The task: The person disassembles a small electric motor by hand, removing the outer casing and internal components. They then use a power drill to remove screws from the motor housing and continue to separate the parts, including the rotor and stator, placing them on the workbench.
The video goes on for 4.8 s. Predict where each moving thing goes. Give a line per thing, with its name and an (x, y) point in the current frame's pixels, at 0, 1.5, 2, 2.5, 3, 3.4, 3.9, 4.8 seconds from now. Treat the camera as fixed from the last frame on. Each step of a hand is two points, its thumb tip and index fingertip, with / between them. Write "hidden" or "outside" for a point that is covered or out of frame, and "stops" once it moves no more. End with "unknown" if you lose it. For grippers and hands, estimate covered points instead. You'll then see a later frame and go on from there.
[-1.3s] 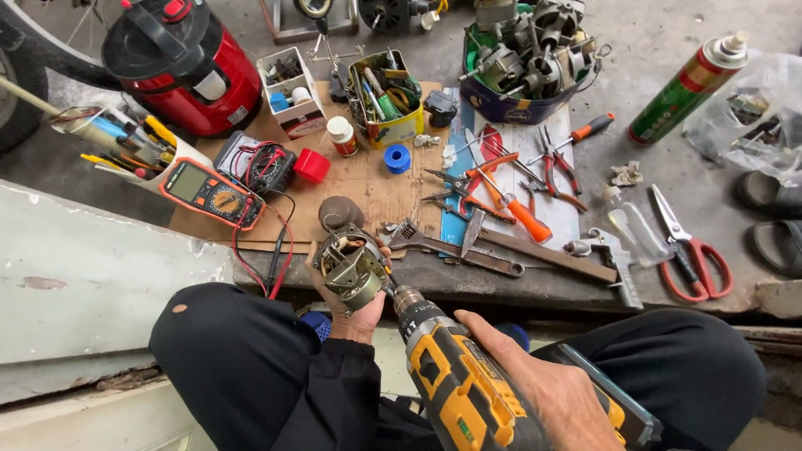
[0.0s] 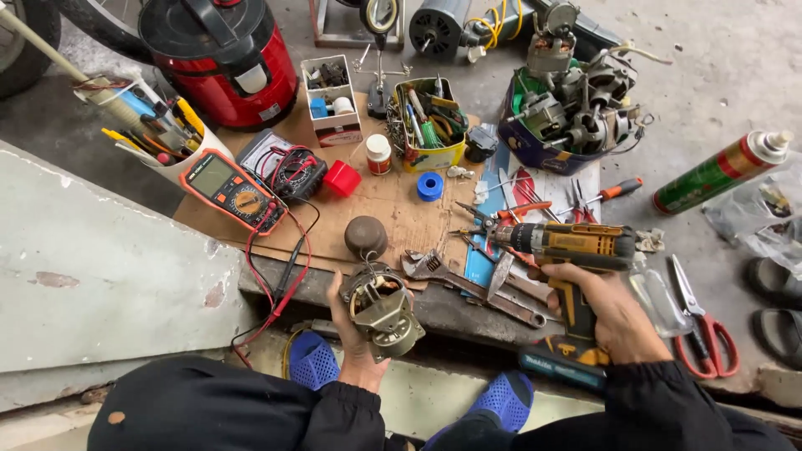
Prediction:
yellow and black cordless drill: (574, 257) (551, 236) stops
motor stator with copper windings: (376, 304) (360, 298) (326, 302) (313, 299) (322, 286) (342, 306) (348, 306) (352, 282)
motor rotor with shaft and end cap: hidden (333, 306) (305, 316) (294, 312) (300, 302) (316, 325) (323, 320) (327, 296)
metal motor housing with gearbox: (391, 326) (392, 295) (357, 289) (343, 285) (343, 272) (370, 295) (380, 291) (380, 264)
round brown metal weight: (365, 236) (365, 236) (362, 234) (334, 233) (327, 229) stops
long thin screw: hidden (419, 239) (413, 228) (408, 219) stops
left hand: (337, 276)/(382, 266) (330, 278)/(330, 316) (289, 290)/(310, 310) (277, 288)/(298, 291) (285, 272)/(313, 296) (305, 284)/(330, 310) (327, 286)/(325, 305) (338, 267)/(323, 283)
right hand: (537, 265)/(549, 268) (415, 244)/(414, 242) (356, 252)/(369, 205) (323, 253)/(334, 209) (358, 275)/(349, 267) (367, 333)/(371, 328) (373, 317)/(378, 323) (384, 290)/(386, 297)

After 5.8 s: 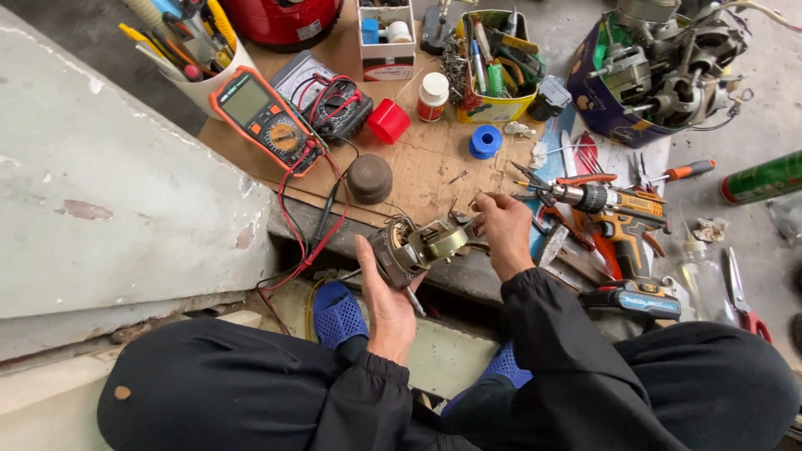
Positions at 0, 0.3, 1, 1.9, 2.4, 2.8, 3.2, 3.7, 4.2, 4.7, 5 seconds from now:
motor stator with copper windings: (403, 249) (397, 255) (414, 261) (425, 268) (427, 268) (422, 267) (417, 271) (417, 262) (413, 267) (440, 289) (444, 297)
motor rotor with shaft and end cap: (383, 263) (384, 268) (413, 281) (422, 286) (421, 287) (414, 285) (400, 280) (399, 268) (392, 263) (410, 272) (415, 280)
metal motor housing with gearbox: (442, 239) (429, 249) (415, 244) (434, 245) (440, 245) (442, 247) (463, 259) (467, 270) (457, 278) (470, 320) (469, 322)
long thin screw: (474, 207) (465, 173) hidden hidden hidden hidden hidden hidden hidden hidden hidden
left hand: (351, 233)/(376, 231) (348, 236)/(387, 234) (380, 246)/(439, 248) (385, 244)/(442, 263) (383, 256)/(443, 260) (377, 257)/(437, 258) (379, 252)/(434, 246) (378, 247)/(415, 238) (373, 246)/(375, 239) (410, 259)/(411, 251) (407, 266)/(417, 259)
right hand: (475, 199)/(475, 198) (441, 260)/(434, 265) (445, 280)/(447, 271) (453, 276)/(457, 264) (465, 278)/(466, 270) (463, 278)/(461, 276) (474, 281)/(474, 271) (494, 287)/(498, 268) (470, 199)/(477, 189) (420, 333)/(454, 261) (415, 343)/(456, 271)

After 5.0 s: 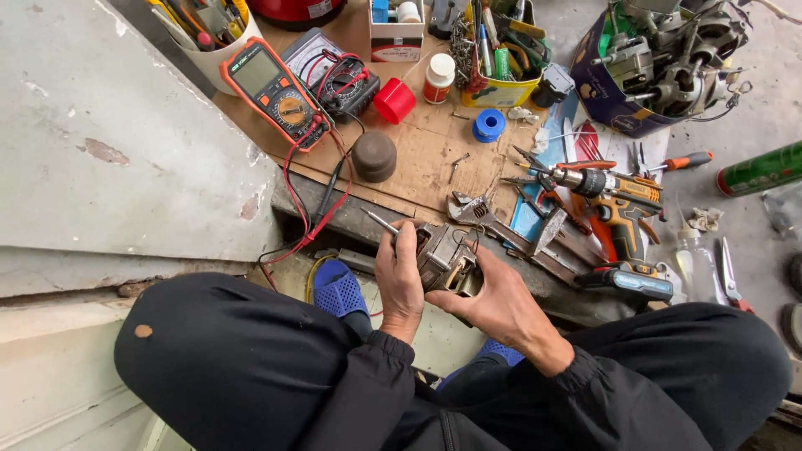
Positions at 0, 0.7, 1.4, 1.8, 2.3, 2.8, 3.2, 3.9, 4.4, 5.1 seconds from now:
motor stator with copper windings: (445, 259) (454, 262) (484, 270) (479, 265) (483, 269) (480, 275) (504, 245) (439, 162) (419, 137) (430, 146)
motor rotor with shaft and end cap: (417, 243) (427, 245) (454, 254) (450, 249) (419, 231) (410, 225) (391, 216) (362, 210) (377, 204) (437, 246)
metal motor housing with gearbox: (469, 283) (479, 283) (496, 308) (494, 292) (504, 303) (505, 310) (515, 286) (449, 195) (435, 162) (444, 172)
left hand: (410, 228)/(420, 224) (423, 225)/(429, 228) (485, 277)/(464, 226) (495, 277)/(462, 229) (453, 235)/(425, 212) (428, 214)/(408, 205) (394, 195)/(397, 205) (326, 189)/(350, 199) (334, 177)/(376, 193) (432, 214)/(452, 224)
right hand: (417, 298)/(458, 236) (431, 298)/(459, 257) (469, 299)/(486, 239) (456, 309)/(483, 246) (460, 306)/(495, 248) (472, 307)/(502, 252) (492, 267)/(527, 232) (414, 179)/(459, 155) (415, 155)/(452, 123) (430, 270)/(445, 233)

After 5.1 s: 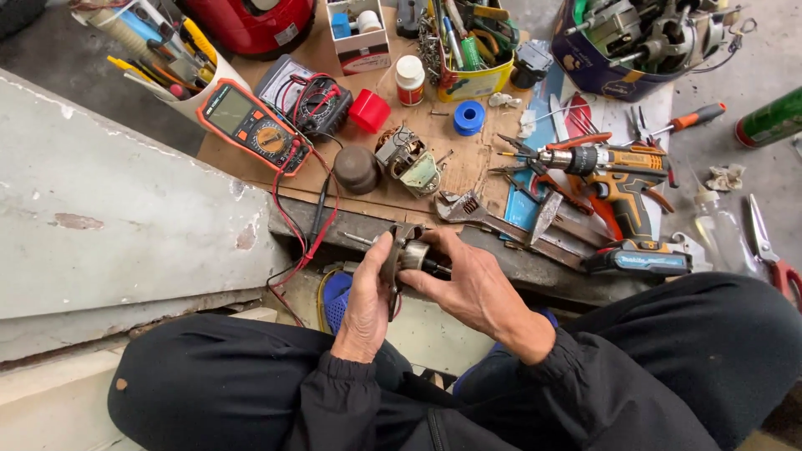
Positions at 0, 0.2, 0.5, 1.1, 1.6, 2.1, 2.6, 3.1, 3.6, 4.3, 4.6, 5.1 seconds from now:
motor rotor with shaft and end cap: (406, 254) (411, 256) (411, 259) (417, 260) (423, 262) (400, 255) (401, 257) (404, 257) (400, 256) (399, 255) (397, 257) (375, 248)
left hand: (391, 225)/(419, 230) (393, 231)/(422, 234) (383, 230)/(415, 236) (406, 229)/(385, 230) (409, 243)/(411, 240) (359, 229)/(401, 241) (371, 236)/(394, 241) (375, 238)/(397, 241) (372, 236)/(392, 239) (370, 237)/(386, 238) (372, 237)/(380, 240) (345, 239)/(364, 239)
right hand: (402, 280)/(418, 239) (402, 274)/(421, 251) (424, 284)/(424, 242) (433, 260)/(434, 256) (419, 289)/(435, 247) (443, 282)/(456, 256) (453, 267)/(450, 267) (456, 254)/(460, 301) (449, 255)/(451, 300) (446, 250)/(449, 287) (448, 248)/(448, 293) (442, 232)/(439, 271)

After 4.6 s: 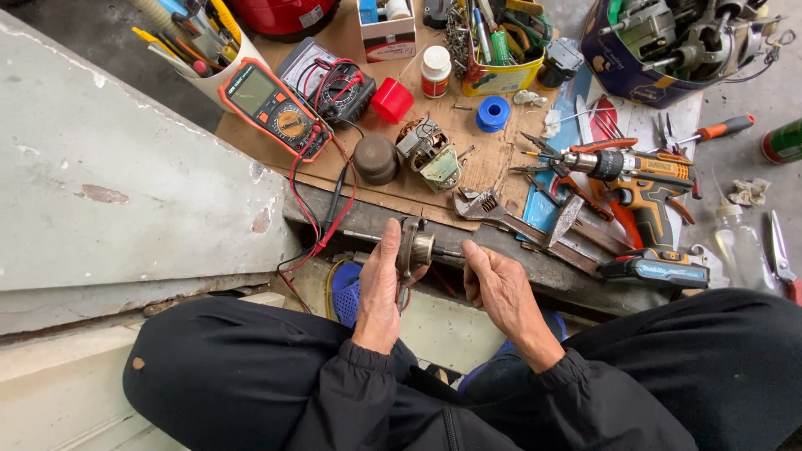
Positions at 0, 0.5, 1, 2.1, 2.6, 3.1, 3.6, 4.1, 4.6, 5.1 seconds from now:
motor stator with copper windings: (421, 144) (421, 144) (417, 140) (547, 167) (567, 187) (547, 207) (496, 224) (470, 229) (488, 231) (450, 231)
motor rotor with shaft and end cap: (417, 248) (396, 238) (363, 228) (400, 199) stops
metal motor housing with gearbox: (440, 168) (440, 168) (434, 160) (557, 221) (572, 242) (561, 259) hidden hidden hidden (497, 237)
left hand: (396, 226)/(398, 231) (368, 226)/(383, 228) (335, 221)/(348, 228) (385, 179)/(385, 205) (378, 197)/(383, 211) (569, 260)/(533, 148) (533, 265)/(507, 184) (512, 261)/(455, 187) (520, 276)/(500, 255) (455, 250)/(432, 231)
right hand: (470, 243)/(466, 288) (466, 226)/(459, 266) (405, 169)/(434, 136) (553, 198)/(552, 172) (585, 223)/(568, 201) (571, 266)/(538, 213) (526, 279)/(499, 223) (504, 262)/(465, 236) (527, 257)/(470, 223) (492, 253)/(493, 216)

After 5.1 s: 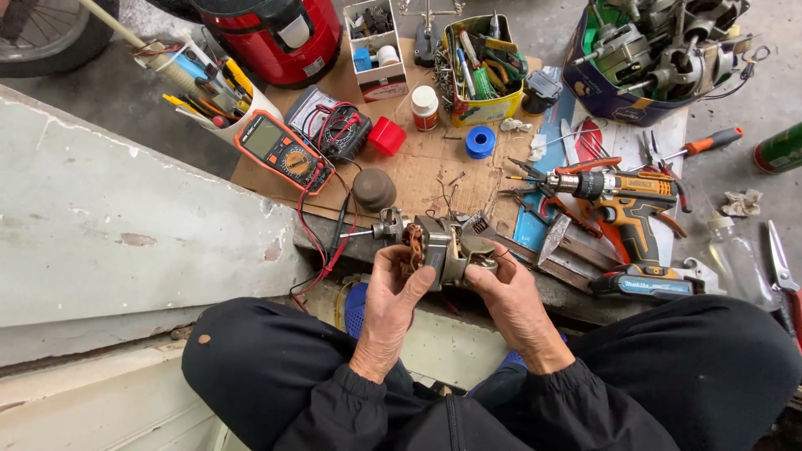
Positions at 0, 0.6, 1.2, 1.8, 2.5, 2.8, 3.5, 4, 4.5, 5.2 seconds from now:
motor stator with copper windings: (430, 252) (422, 257) (430, 259) (430, 258) (413, 268) (400, 266) (252, 106) (267, 101) (292, 98) (373, 123)
metal motor housing with gearbox: (474, 256) (467, 261) (482, 262) (484, 259) (481, 248) (491, 246) (485, 167) (407, 152) (394, 132) hidden
left hand: (432, 269)/(413, 252) (422, 255)/(403, 230) (438, 267)/(420, 232) (439, 265)/(423, 229) (386, 246)/(417, 244) (364, 242)/(415, 248) (180, 75)/(271, 73) (215, 70)/(295, 77) (237, 61)/(308, 68) (376, 124)/(357, 89)
right hand: (465, 271)/(469, 237) (451, 301)/(474, 240) (457, 295)/(482, 236) (459, 286)/(488, 234) (510, 240)/(510, 236) (536, 231)/(509, 250) (511, 158)/(508, 162) (413, 123)/(428, 134) (421, 100)/(436, 107) (410, 157)/(408, 134)

